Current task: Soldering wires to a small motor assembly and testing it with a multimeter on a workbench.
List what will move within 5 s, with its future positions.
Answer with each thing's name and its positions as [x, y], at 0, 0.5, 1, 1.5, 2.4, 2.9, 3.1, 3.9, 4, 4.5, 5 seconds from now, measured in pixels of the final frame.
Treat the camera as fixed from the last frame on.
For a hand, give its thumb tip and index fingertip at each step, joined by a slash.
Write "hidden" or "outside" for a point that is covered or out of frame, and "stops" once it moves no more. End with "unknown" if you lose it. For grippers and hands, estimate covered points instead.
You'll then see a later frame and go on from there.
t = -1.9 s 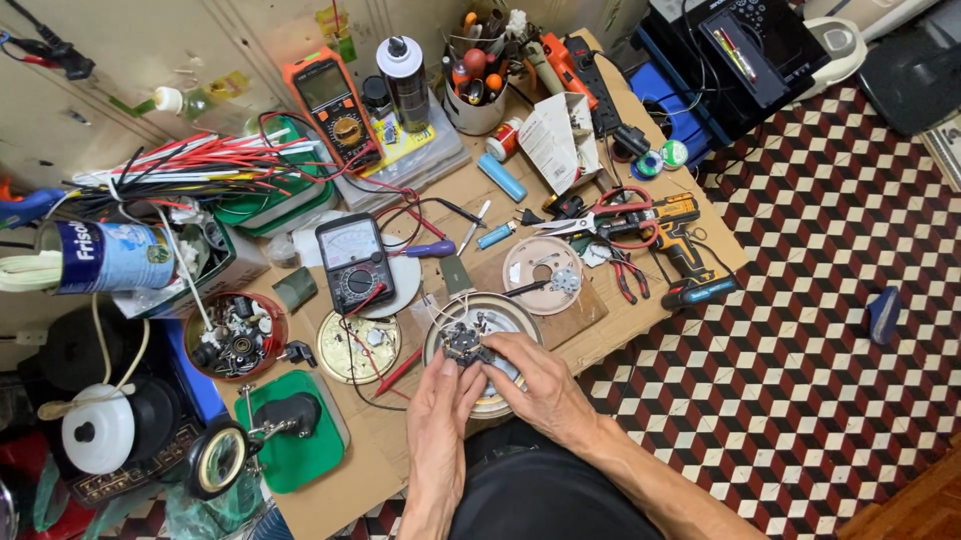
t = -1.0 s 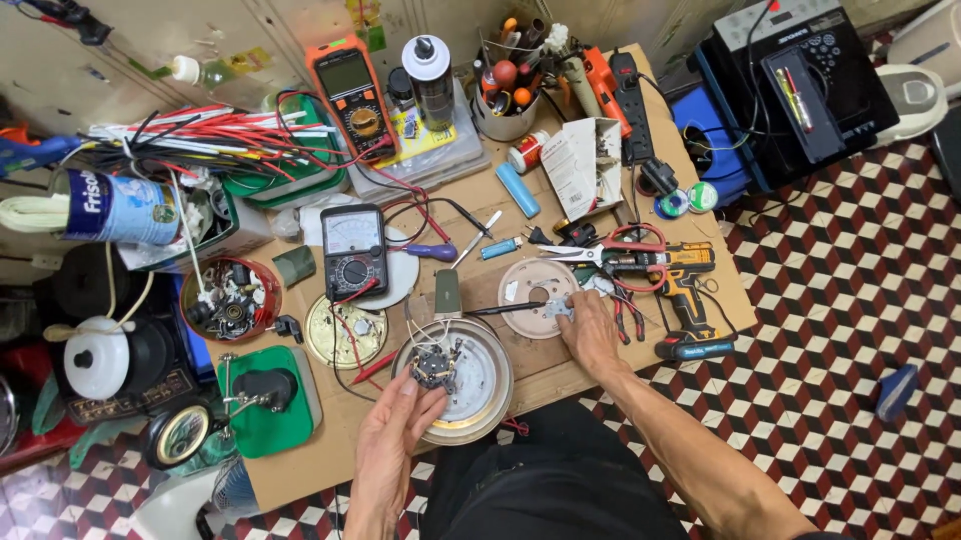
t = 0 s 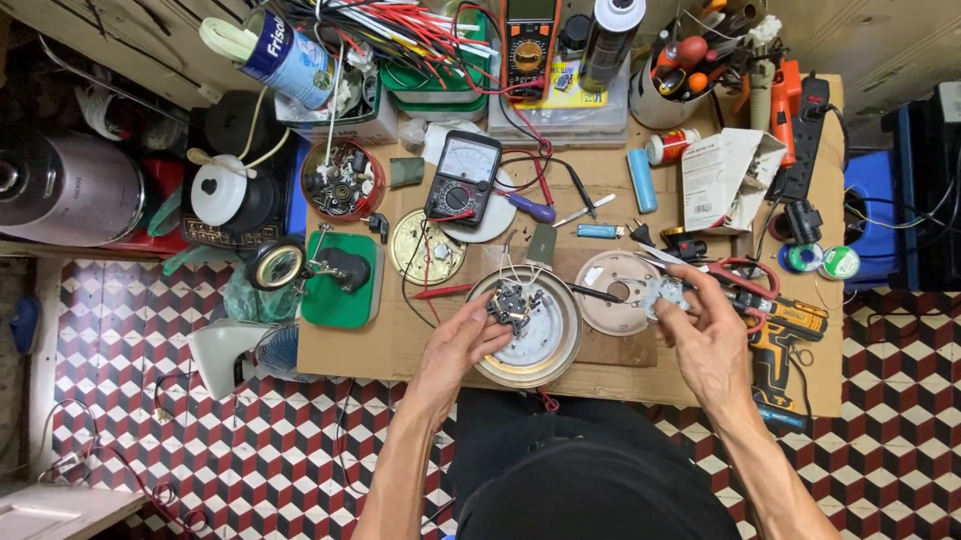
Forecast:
small metal plate with two round discs: [664, 295] [575, 294] [515, 311] [518, 315] [512, 315] stops
right hand: [660, 306]/[670, 271] [592, 293]/[584, 307] [533, 313]/[525, 309] [544, 296]/[531, 293] [541, 298]/[530, 297] [536, 298]/[526, 296] [536, 301]/[529, 291] [532, 319]/[531, 298] [530, 320]/[530, 298] [523, 326]/[532, 300] [523, 329]/[531, 298]

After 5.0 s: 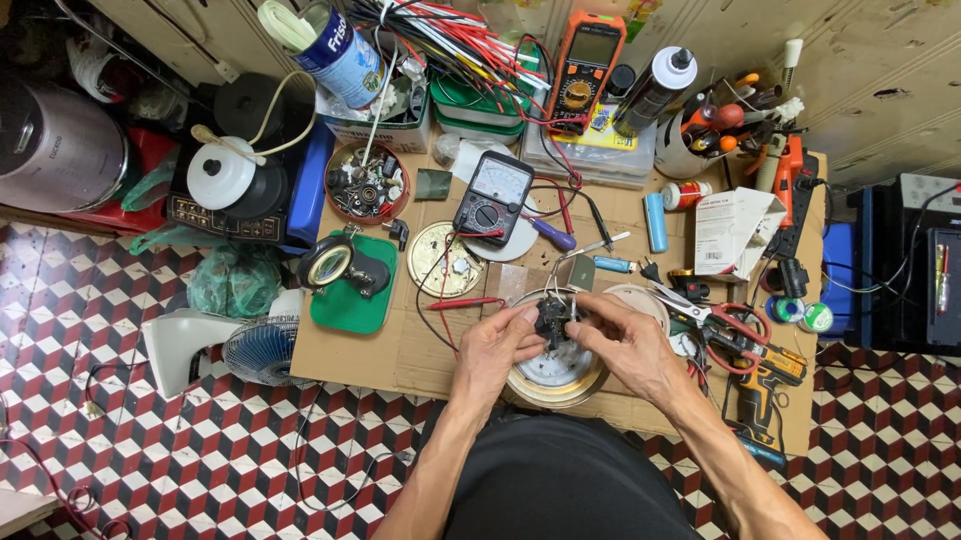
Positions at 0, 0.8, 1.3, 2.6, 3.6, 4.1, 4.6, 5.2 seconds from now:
black round connector assembly with white wires: [551, 320] [546, 320] [546, 320] [533, 323] stops
small metal plate with two round discs: [569, 310] [562, 317] [554, 316] [533, 317] [530, 323] [533, 328] [535, 325] [533, 320]
left hand: [530, 312]/[538, 304] [526, 313]/[537, 306] [524, 315]/[536, 307] [512, 319]/[515, 305] [510, 323]/[519, 311] [535, 331]/[526, 310] [534, 328]/[526, 307] [527, 316]/[524, 316]
right hand: [573, 331]/[574, 303] [563, 340]/[566, 293] [555, 341]/[557, 302] [573, 313]/[556, 320] [547, 334]/[546, 315] [552, 335]/[548, 317] [564, 327]/[561, 314] [545, 353]/[547, 312]

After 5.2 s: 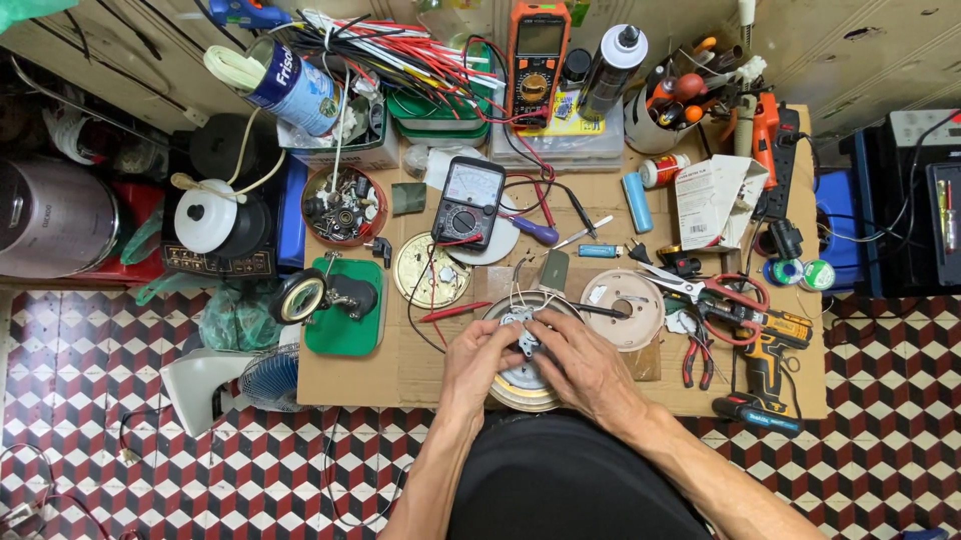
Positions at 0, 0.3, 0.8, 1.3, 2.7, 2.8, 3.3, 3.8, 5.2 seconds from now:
black round connector assembly with white wires: [520, 333] [525, 333] [533, 323] [524, 321] [513, 320] [511, 319] [513, 319] [542, 318] [545, 321]
small metal plate with two round discs: [521, 330] [527, 319] [533, 308] [526, 309] [515, 310] [513, 309] [515, 311] hidden hidden
left hand: [515, 326]/[515, 325] [491, 314]/[510, 329] [529, 348]/[530, 292] [524, 338]/[527, 310] [510, 331]/[507, 304] [509, 330]/[506, 305] [511, 331]/[510, 306] [541, 339]/[535, 300] [541, 335]/[539, 306]
right hand: [537, 362]/[532, 322] [548, 355]/[541, 316] [556, 350]/[540, 313] [542, 341]/[539, 307] [536, 335]/[530, 303] [536, 333]/[531, 302] [578, 320]/[570, 293] [557, 336]/[556, 296] [557, 338]/[554, 303]

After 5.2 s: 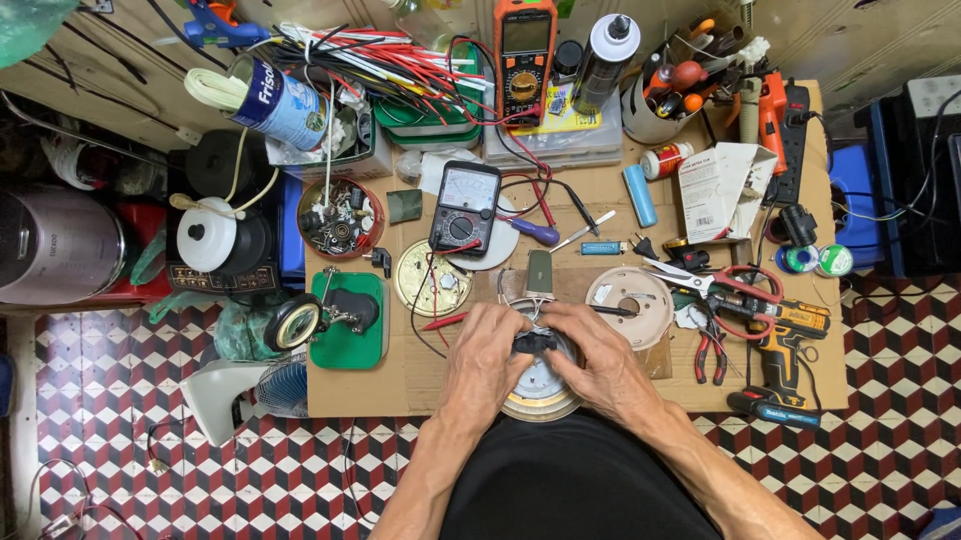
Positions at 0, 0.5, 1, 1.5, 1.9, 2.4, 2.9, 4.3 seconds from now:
black round connector assembly with white wires: [533, 342] [535, 344] [532, 347] [522, 349] [523, 357] [550, 332] [553, 326] [564, 330]
left hand: [529, 357]/[524, 329] [527, 357]/[525, 332] [531, 357]/[524, 330] [495, 368]/[500, 346] [496, 361]/[509, 340] [502, 357]/[514, 331] [499, 354]/[504, 334] [529, 322]/[530, 327]
right hand: [547, 358]/[543, 322] [549, 358]/[546, 324] [545, 366]/[543, 329] [542, 377]/[543, 347] [537, 383]/[538, 355] [562, 358]/[569, 317] [567, 343]/[570, 311] [578, 345]/[582, 326]

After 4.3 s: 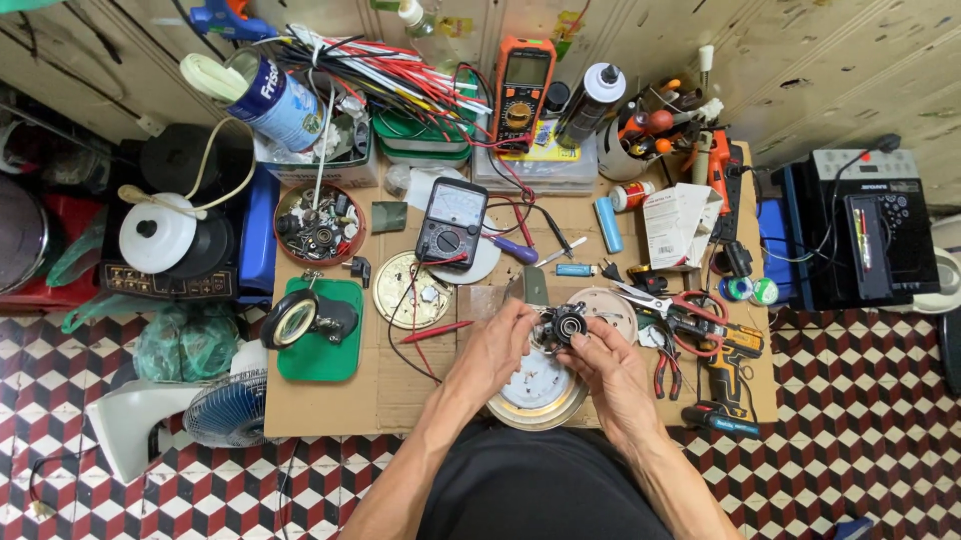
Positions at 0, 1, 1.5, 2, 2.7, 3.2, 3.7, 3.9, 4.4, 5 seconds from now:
black round connector assembly with white wires: [565, 326] [564, 326] [562, 327] [561, 329] [541, 360] [530, 366] [532, 359] [519, 359] [535, 357] [535, 353]
small metal plate with two round discs: hidden hidden hidden hidden [541, 347] [530, 362] [532, 355] [519, 355] [533, 352] [534, 349]
left hand: [534, 318]/[531, 324] [532, 313]/[532, 319] [531, 316]/[533, 321] [529, 323]/[531, 329] [517, 355]/[533, 361] [523, 366]/[510, 349] [527, 357]/[516, 341] [515, 360]/[507, 344] [529, 359]/[518, 341] [527, 354]/[518, 337]
right hand: [579, 339]/[578, 323] [576, 344]/[572, 324] [571, 344]/[571, 324] [569, 350]/[572, 325] [559, 390]/[557, 357] [623, 378]/[620, 350] [658, 357]/[651, 351] [674, 360]/[664, 361] [644, 339]/[635, 343] [591, 375]/[587, 361]

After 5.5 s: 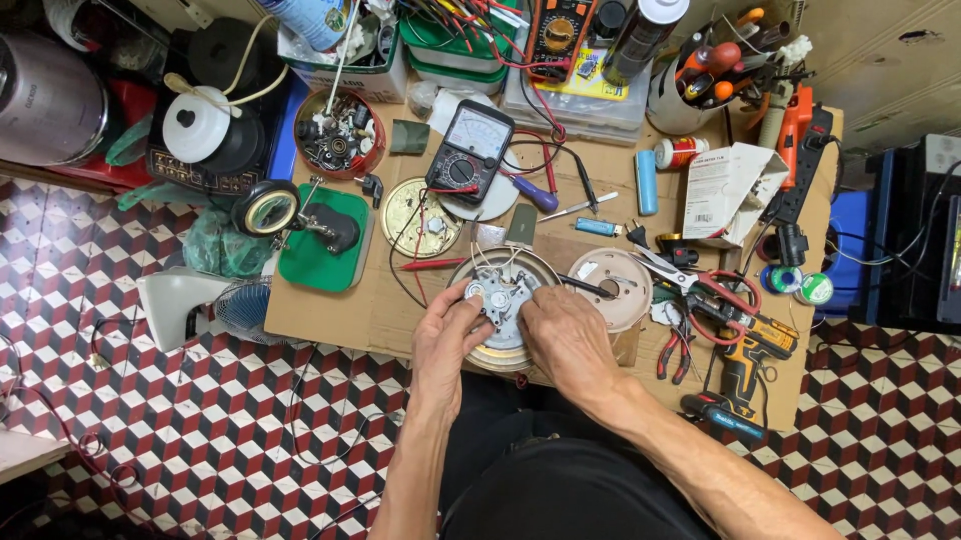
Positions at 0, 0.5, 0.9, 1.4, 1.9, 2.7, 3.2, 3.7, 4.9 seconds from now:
left hand: [475, 299]/[476, 282] [480, 306]/[479, 285] [482, 310]/[479, 288] [480, 305]/[478, 281] [467, 301]/[480, 284] [462, 304]/[475, 281] [462, 305]/[477, 280] [461, 304]/[476, 281] [491, 326]/[479, 283]
right hand: [528, 328]/[530, 316] [520, 288]/[514, 283] [520, 293]/[513, 289] [527, 303]/[518, 295] [534, 301]/[523, 294] [530, 306]/[519, 297] [540, 296]/[528, 286] [529, 333]/[528, 309] [497, 334]/[504, 289]

